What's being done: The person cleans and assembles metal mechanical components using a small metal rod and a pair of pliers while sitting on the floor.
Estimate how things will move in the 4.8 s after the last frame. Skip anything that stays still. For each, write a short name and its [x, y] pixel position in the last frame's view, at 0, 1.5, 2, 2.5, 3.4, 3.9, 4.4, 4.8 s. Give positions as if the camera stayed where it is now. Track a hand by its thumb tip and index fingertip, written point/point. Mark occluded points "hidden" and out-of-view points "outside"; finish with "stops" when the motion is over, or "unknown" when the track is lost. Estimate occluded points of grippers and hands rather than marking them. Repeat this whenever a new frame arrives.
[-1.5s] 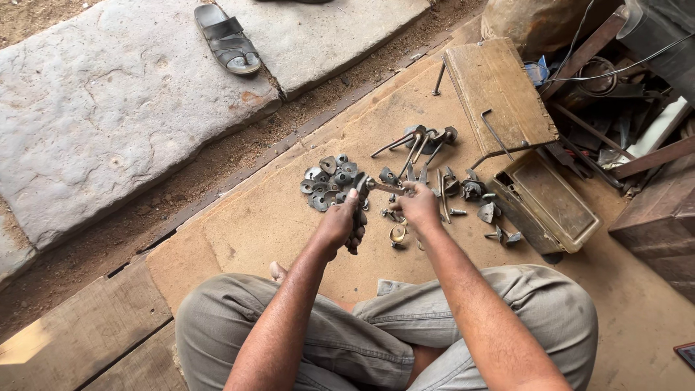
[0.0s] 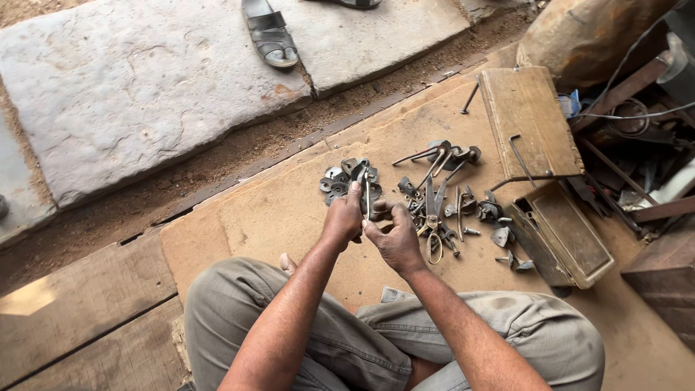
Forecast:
metal pliers: [357, 189] [365, 196] [374, 190] [389, 215] [382, 197] [374, 196] [388, 202] [379, 198]
small steel wrench: [367, 199] [380, 198] [390, 206] [420, 197] [409, 197] [392, 200] [414, 199] [415, 195]
small dark plate with bolt: [362, 174] [370, 182] [381, 177] [397, 205] [390, 188] [380, 186] [393, 191] [384, 189]
left hand: [356, 183]/[363, 215] [363, 192]/[371, 221] [368, 185]/[376, 216] [392, 216]/[382, 241] [379, 193]/[379, 224] [374, 195]/[364, 214] [389, 201]/[378, 220] [381, 195]/[372, 217]
right hand: [366, 224]/[376, 208] [372, 215]/[380, 194] [393, 235]/[394, 218] [441, 180]/[453, 158] [417, 210]/[417, 205] [402, 210]/[403, 213] [424, 203]/[426, 195] [419, 210]/[416, 209]

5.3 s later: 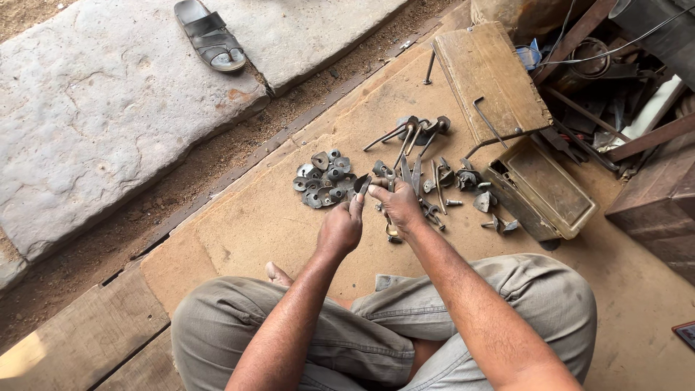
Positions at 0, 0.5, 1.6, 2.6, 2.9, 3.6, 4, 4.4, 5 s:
right hand: [370, 187]/[373, 185] [375, 183]/[375, 184] [389, 187]/[379, 176] [374, 186]/[372, 182] [380, 190]/[372, 179] [387, 189]/[381, 178] [375, 183]/[372, 191] [372, 183]/[372, 190] [379, 180]/[374, 188]

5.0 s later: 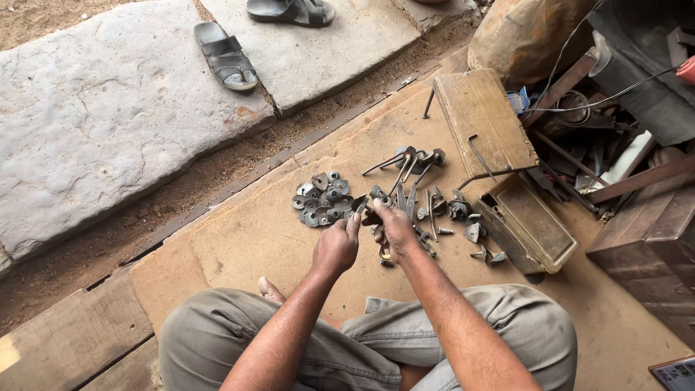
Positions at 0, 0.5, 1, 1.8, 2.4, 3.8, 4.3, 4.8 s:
metal pliers: [356, 214] [357, 213] [357, 214] [357, 235] [331, 261] stops
small steel wrench: [377, 209] [380, 204] [380, 208] [385, 211] [380, 211] [340, 276] stops
large brass-handled scissors: [404, 212] [404, 212] [404, 212] [404, 212] [404, 212] [406, 226] [413, 226] [397, 214]
small dark plate with bolt: [361, 203] [362, 201] [360, 204] [371, 201] [331, 215] [318, 202] [331, 203] [334, 203]
left hand: [356, 215]/[349, 230] [358, 215]/[350, 233] [356, 216]/[349, 233] [361, 245]/[347, 253] [340, 216]/[334, 223] [327, 200]/[327, 202] [337, 206]/[332, 199] [337, 200]/[341, 201]
right hand: [374, 205]/[369, 212] [368, 209]/[370, 207] [372, 209]/[372, 208] [379, 210]/[380, 215] [380, 222]/[383, 218] [401, 250]/[419, 247] [410, 248]/[419, 251] [388, 250]/[391, 240]

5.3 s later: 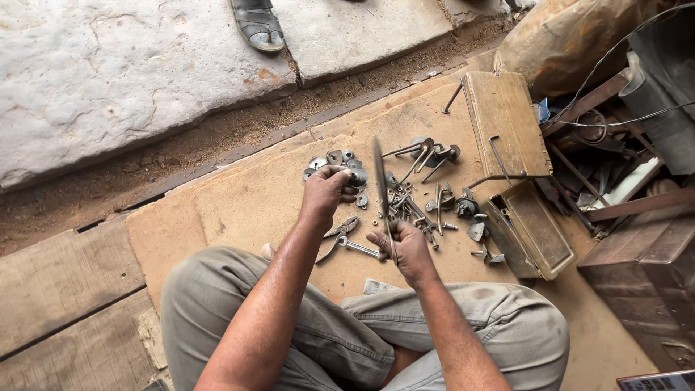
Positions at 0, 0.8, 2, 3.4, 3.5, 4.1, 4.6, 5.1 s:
large brass-handled scissors: [383, 201] [378, 206] [373, 206] stops
small dark plate with bolt: [351, 176] [333, 168] [364, 187] [363, 188] [362, 188] [368, 196] [363, 193] [363, 190]
left hand: [347, 171]/[349, 173] [340, 166]/[343, 170] [362, 178]/[361, 182] [363, 182]/[362, 186] [361, 182]/[360, 185] [367, 190]/[367, 198] [361, 186]/[360, 196] [362, 186]/[360, 195]
right hand: [372, 236]/[378, 234] [359, 239]/[365, 243] [358, 236]/[363, 249] [363, 237]/[367, 246] [362, 240]/[368, 247] [364, 234]/[360, 245] [365, 247]/[371, 252] [357, 237]/[359, 246]

